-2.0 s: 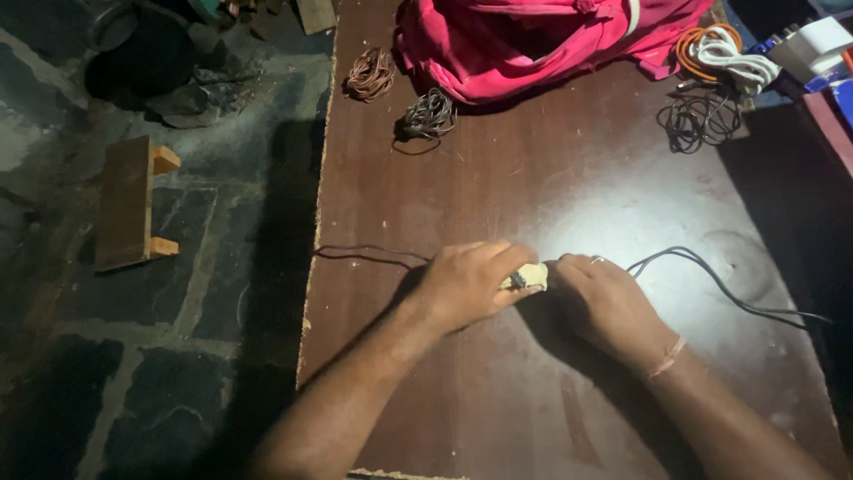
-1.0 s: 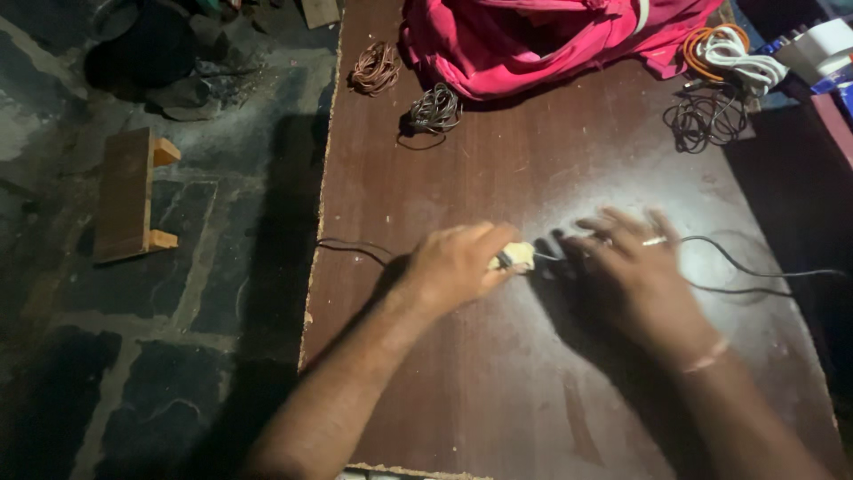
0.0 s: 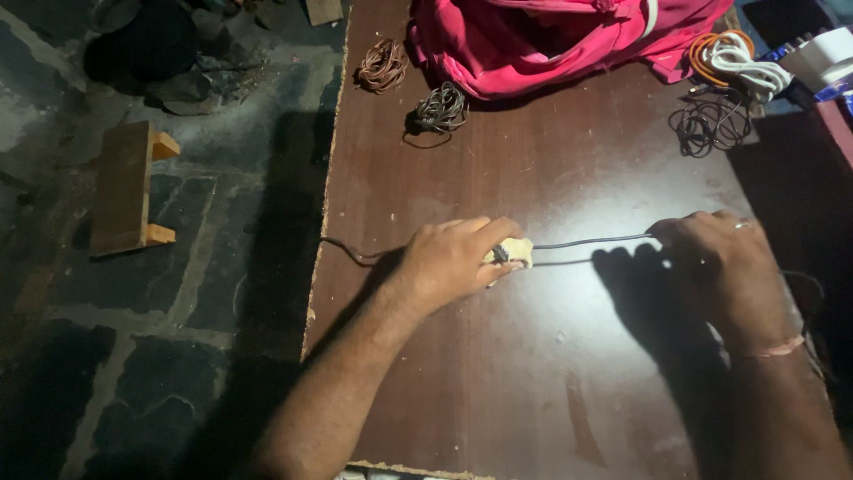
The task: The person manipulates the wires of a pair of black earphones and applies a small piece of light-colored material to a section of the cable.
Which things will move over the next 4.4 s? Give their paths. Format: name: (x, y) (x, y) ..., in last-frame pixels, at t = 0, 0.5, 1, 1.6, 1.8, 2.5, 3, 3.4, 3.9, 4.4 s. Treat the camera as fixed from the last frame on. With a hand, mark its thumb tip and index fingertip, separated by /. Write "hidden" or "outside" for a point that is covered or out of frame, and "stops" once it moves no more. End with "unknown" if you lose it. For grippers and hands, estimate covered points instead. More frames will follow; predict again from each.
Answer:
long black cable: (586, 241) (549, 259) (570, 251) (591, 235) (593, 237) (564, 266) (581, 242) (586, 247) (558, 265) (577, 243)
pale yellow patterned cloth: (510, 253) (524, 258) (519, 255) (507, 250) (514, 253) (539, 276) (510, 252) (508, 253) (533, 273) (504, 250)
left hand: (521, 268)/(513, 236) (529, 273)/(522, 242) (529, 271)/(521, 239) (518, 265)/(509, 235) (523, 270)/(513, 240) (549, 291)/(540, 260) (520, 265)/(510, 236) (516, 268)/(505, 240) (543, 287)/(532, 258) (513, 264)/(505, 234)
right hand: (665, 240)/(658, 234) (589, 285)/(565, 246) (615, 266)/(603, 258) (687, 242)/(686, 232) (697, 256)/(694, 230) (572, 288)/(557, 272) (668, 255)/(658, 241) (680, 259)/(673, 244) (572, 288)/(560, 275) (664, 265)/(652, 242)

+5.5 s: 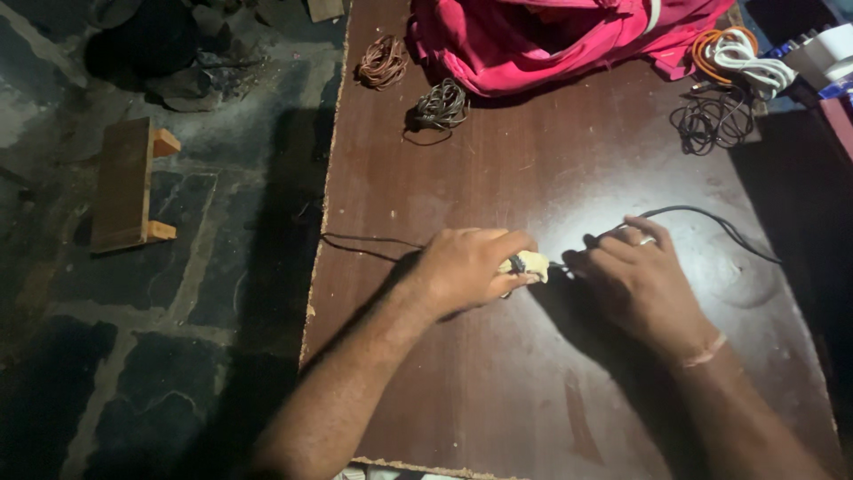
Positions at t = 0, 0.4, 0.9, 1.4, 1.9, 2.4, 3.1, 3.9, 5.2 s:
long black cable: (560, 265) (579, 234) (590, 249) (568, 271) (622, 222) (666, 280) (638, 232) (737, 257) (772, 279)
pale yellow patterned cloth: (526, 265) (495, 242) (512, 254) (513, 261) (483, 235) (530, 274) (499, 246) (506, 247) (571, 148)
left hand: (536, 283)/(528, 252) (504, 256)/(494, 228) (521, 268)/(510, 238) (522, 275)/(515, 243) (493, 246)/(483, 219) (542, 290)/(534, 255) (511, 261)/(503, 231) (508, 254)/(502, 226) unknown
right hand: (588, 278)/(574, 267) (677, 249)/(672, 237) (639, 284)/(617, 229) (593, 284)/(573, 264) (703, 222)/(695, 211) (572, 294)/(553, 268) (669, 256)/(651, 229) (607, 269)/(613, 258) (602, 269)/(610, 267)

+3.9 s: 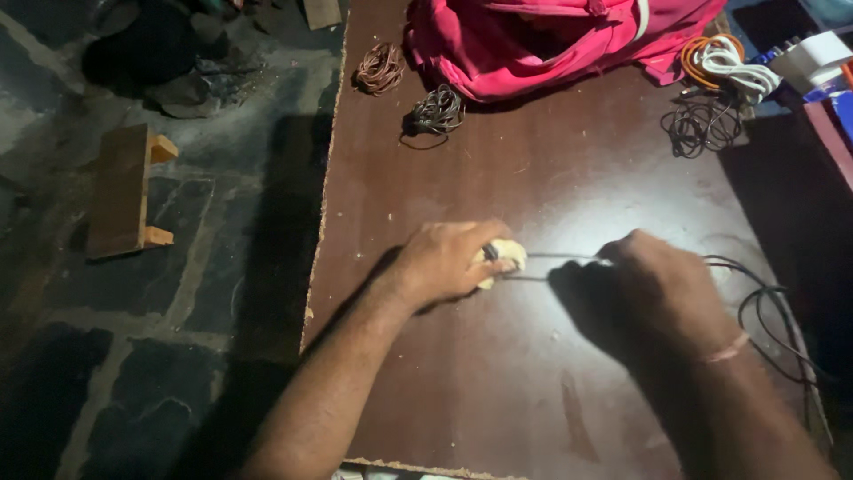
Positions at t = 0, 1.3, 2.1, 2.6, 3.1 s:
long black cable: (726, 263) (761, 285) (761, 286) (696, 273) (702, 256)
pale yellow patterned cloth: (503, 256) (564, 159) stops
right hand: (601, 277)/(607, 266) (597, 276)/(605, 275) (594, 269)/(601, 264) (552, 251)/(549, 237) (560, 242)/(560, 237)

